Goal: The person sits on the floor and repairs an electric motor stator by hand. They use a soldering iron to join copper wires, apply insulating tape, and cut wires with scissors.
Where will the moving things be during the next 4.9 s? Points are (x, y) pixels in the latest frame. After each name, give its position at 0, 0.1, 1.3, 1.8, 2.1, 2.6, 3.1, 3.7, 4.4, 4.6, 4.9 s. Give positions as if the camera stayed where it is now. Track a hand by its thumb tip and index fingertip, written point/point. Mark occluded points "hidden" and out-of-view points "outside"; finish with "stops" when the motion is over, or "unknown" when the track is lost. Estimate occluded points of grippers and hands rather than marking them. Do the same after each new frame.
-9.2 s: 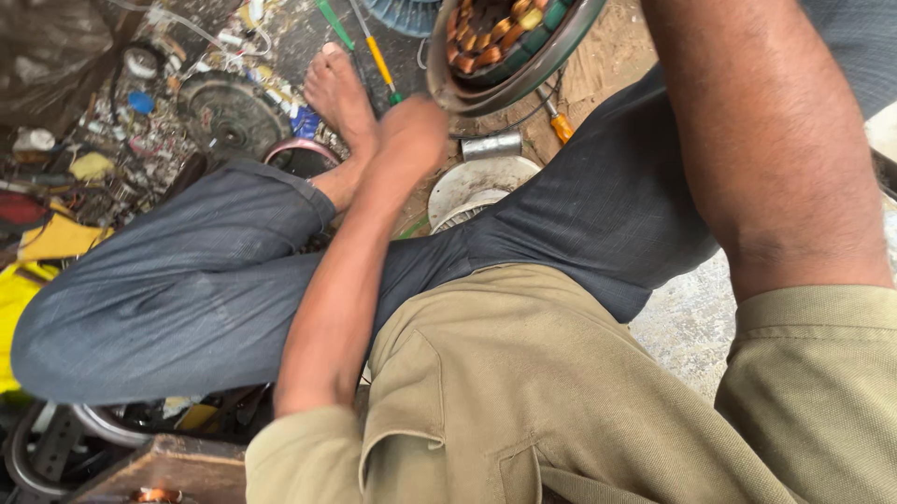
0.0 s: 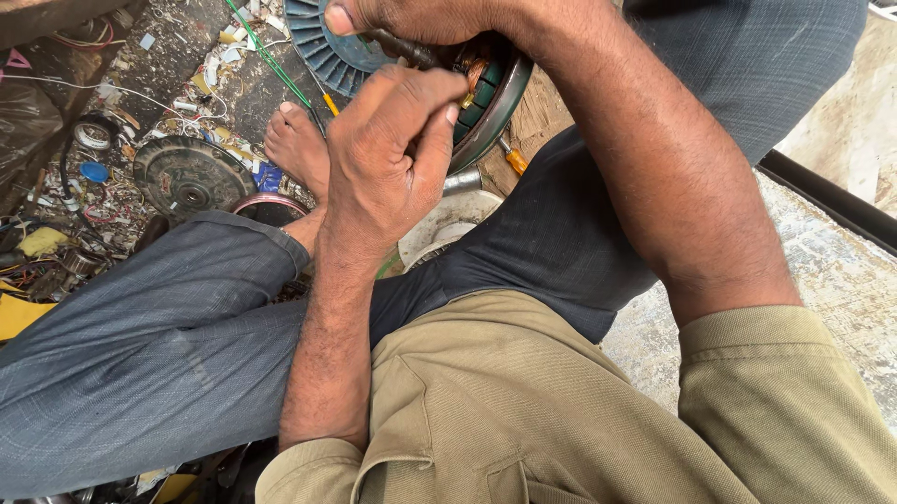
motor stator with copper windings: hidden hidden (364, 41) (361, 24) (355, 7) stops
orange-handled scissors: hidden hidden hidden (357, 129) (357, 129) (357, 129) (392, 160) (415, 177) (458, 209) (455, 229) (438, 248)
left hand: (448, 107)/(455, 94) (445, 107)/(453, 93) (341, 107)/(284, 70) (336, 71)/(263, 34) (253, 83)/(204, 65) (359, 124)/(354, 111) (370, 153)/(370, 148) (410, 139)/(412, 142) (399, 158)/(384, 115) (400, 170)/(375, 124) (395, 174)/(383, 135)

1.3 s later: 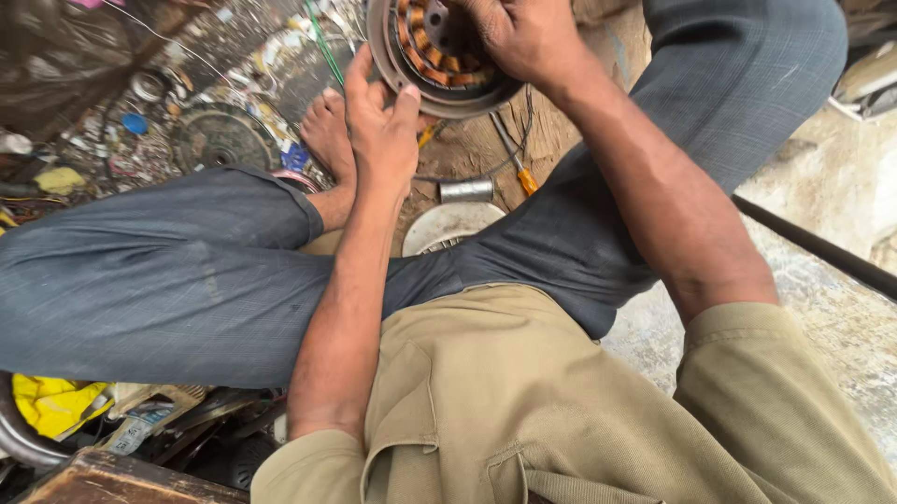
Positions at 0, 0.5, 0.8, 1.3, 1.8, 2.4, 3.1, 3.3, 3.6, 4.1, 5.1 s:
motor stator with copper windings: (446, 45) (443, 33) (442, 18) (442, 18) (442, 18) (442, 18) (442, 18) (442, 18) (442, 18) (442, 18) (441, 45)
orange-handled scissors: hidden (422, 115) (422, 115) (422, 115) (445, 151) (473, 160) (526, 177) (519, 194) (504, 203) (452, 176) (371, 155)
left hand: (410, 94)/(369, 51) (410, 66)/(359, 18) (330, 60)/(292, 34) (401, 129)/(399, 118) (407, 156)/(408, 152) (458, 142)/(459, 146) (449, 153)/(447, 110) (445, 165)/(433, 119) (436, 170)/(435, 133) (412, 152)/(407, 103) (381, 127)/(384, 109)

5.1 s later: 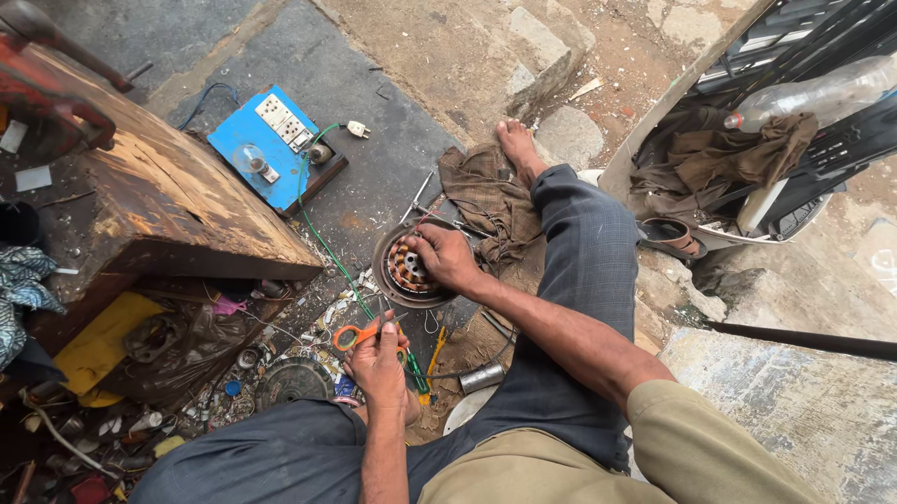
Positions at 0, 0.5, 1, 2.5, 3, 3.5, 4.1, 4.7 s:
motor stator with copper windings: (416, 265) (463, 345) (563, 424) (569, 414) (584, 408) (587, 407) (590, 402) (573, 396)
orange-handled scissors: (367, 332) (329, 358) (401, 341) (542, 405) (544, 387) (541, 388) (537, 385) (538, 401)
left hand: (388, 325)/(388, 313) (356, 343)/(358, 327) (441, 345)/(446, 337) (534, 410)/(554, 389) (548, 402)/(553, 386) (542, 392)/(551, 393) (535, 383)/(545, 385) (526, 409)/(533, 379)
right hand: (411, 241)/(413, 241) (426, 302)/(443, 307) (510, 362)/(533, 386) (525, 371)/(519, 383) (512, 346)/(509, 364) (515, 347)/(511, 361) (514, 346)/(513, 362) (510, 338)/(512, 357)

